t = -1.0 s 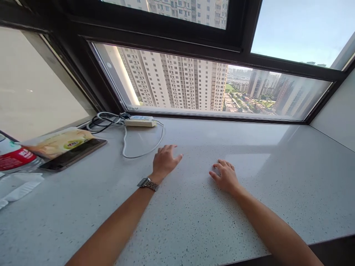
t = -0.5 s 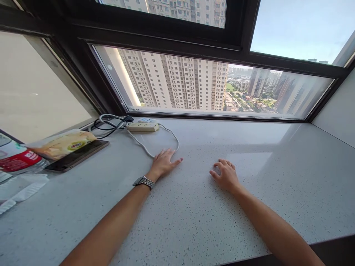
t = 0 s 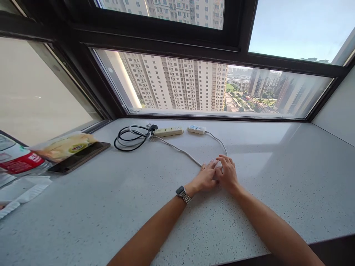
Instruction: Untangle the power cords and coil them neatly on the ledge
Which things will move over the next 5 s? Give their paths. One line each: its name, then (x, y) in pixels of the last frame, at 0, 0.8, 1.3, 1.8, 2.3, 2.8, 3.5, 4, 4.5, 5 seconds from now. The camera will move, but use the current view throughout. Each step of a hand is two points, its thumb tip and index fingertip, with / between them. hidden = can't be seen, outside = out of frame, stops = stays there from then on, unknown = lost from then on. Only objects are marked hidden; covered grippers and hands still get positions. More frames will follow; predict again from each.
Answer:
cream power strip with black cord: (168, 132) (175, 135) (208, 141) (209, 142) (203, 143) (207, 143) (207, 147) (208, 150) (206, 151) (201, 153)
white power strip with grey cord: (196, 130) (207, 135) (262, 143) (260, 142) (254, 144) (259, 143) stops
left hand: (218, 181)/(224, 168) (199, 166)/(194, 176) (200, 166)/(198, 171) (207, 171)/(204, 177) (214, 175)/(220, 173) (186, 160)/(184, 165) (210, 177)/(213, 163) (210, 177)/(211, 177) (199, 174)/(205, 174) (200, 176)/(205, 175)
right hand: (219, 168)/(215, 160) (232, 176)/(243, 182) (276, 159)/(278, 157) (243, 153)/(245, 155) (223, 171)/(223, 170) (229, 157)/(230, 151) (219, 173)/(215, 169) (240, 152)/(240, 154) (248, 160)/(252, 167) (259, 154)/(260, 157)

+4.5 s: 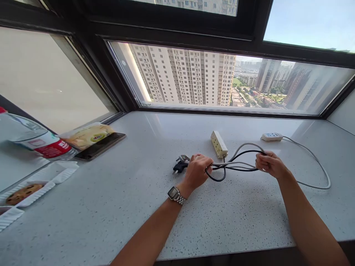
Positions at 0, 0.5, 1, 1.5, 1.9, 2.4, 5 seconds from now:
cream power strip with black cord: (219, 144) (213, 146) (220, 149) (220, 150) (220, 151) (220, 151) (192, 136)
left hand: (208, 167)/(214, 168) (210, 169)/(214, 169) (216, 179)/(217, 182) (230, 185)/(218, 184) (228, 181)/(221, 185) (232, 193)/(219, 188) (217, 156)/(218, 148)
right hand: (259, 156)/(262, 163) (269, 151)/(270, 154) (275, 145)/(274, 149) (263, 151)/(264, 150) (243, 161)/(237, 151) (236, 166)/(235, 164) unknown

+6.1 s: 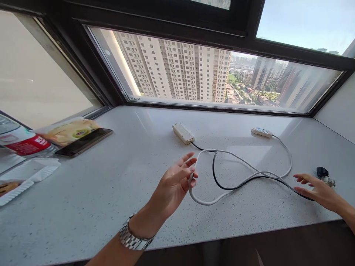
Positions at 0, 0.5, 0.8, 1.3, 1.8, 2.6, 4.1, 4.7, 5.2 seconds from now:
left hand: (197, 170)/(193, 156) (183, 147)/(184, 141) (182, 138)/(182, 141) (191, 117)/(190, 124) (198, 138)/(195, 138) (168, 145)/(161, 140) unknown
right hand: (298, 183)/(299, 180) (281, 180)/(287, 187) (305, 130)/(307, 133) (272, 123)/(286, 134) (235, 190)/(255, 192) outside/(209, 258) (203, 179)/(200, 167) (218, 153)/(214, 154) (172, 196)/(162, 179)

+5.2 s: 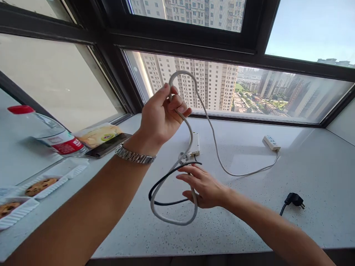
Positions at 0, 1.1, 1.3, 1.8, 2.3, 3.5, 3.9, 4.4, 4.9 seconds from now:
cream power strip with black cord: (194, 145) (194, 145) (202, 140) (202, 141) (201, 141) (203, 140) (202, 139) (204, 138) (202, 142)
left hand: (165, 79)/(172, 94) (207, 144)/(210, 138) (207, 164)/(213, 158) (219, 179)/(222, 168) (250, 182)/(251, 188) (187, 141)/(189, 161) (149, 132)/(160, 151) (233, 164)/(229, 173) (163, 139)/(151, 159)
right hand: (185, 201)/(177, 183) (226, 157)/(229, 155) (246, 145)/(249, 148) (270, 183)/(268, 176) (247, 161)/(241, 153) (219, 174)/(224, 178) (243, 157)/(240, 164) (233, 172)/(228, 177) (221, 167)/(228, 148)

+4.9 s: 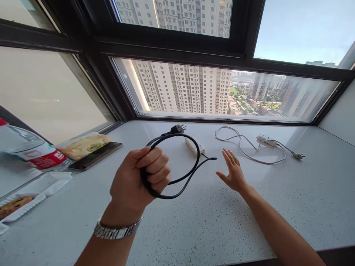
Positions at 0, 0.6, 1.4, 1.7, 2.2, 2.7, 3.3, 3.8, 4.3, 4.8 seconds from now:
cream power strip with black cord: (195, 146) (200, 167) (194, 162) (202, 163) (211, 163) (278, 168) (334, 167) (325, 167) (322, 170) (322, 170)
left hand: (149, 146)/(137, 168) (200, 167)/(190, 181) (206, 167)/(203, 182) (210, 171)/(206, 185) (227, 181)/(229, 187) (219, 176)/(222, 178) (222, 178)/(223, 182) (223, 180)/(224, 184) (224, 180)/(226, 184) (224, 181)/(227, 182)
right hand: (217, 171)/(222, 151) (229, 157)/(231, 168) (262, 150)/(227, 155) (258, 150)/(225, 157) (226, 158)/(225, 170) (314, 112)/(317, 121) (352, 140)/(343, 146) (304, 177)/(311, 179) unknown

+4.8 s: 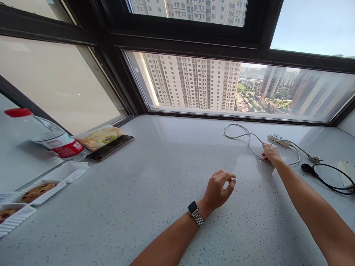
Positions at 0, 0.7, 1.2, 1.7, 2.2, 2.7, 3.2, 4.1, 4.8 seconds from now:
white power strip with grey cord: (276, 141) (264, 141) (273, 142) (275, 142) (275, 141) (274, 141) (277, 142) (275, 158) (261, 203)
left hand: (233, 180)/(236, 181) (229, 174)/(232, 178) (188, 151)/(201, 150) (148, 152)/(160, 156) (190, 154)/(194, 165) (188, 156)/(183, 166) (195, 155)/(190, 169) (146, 148)/(146, 161) (225, 165)/(221, 171)

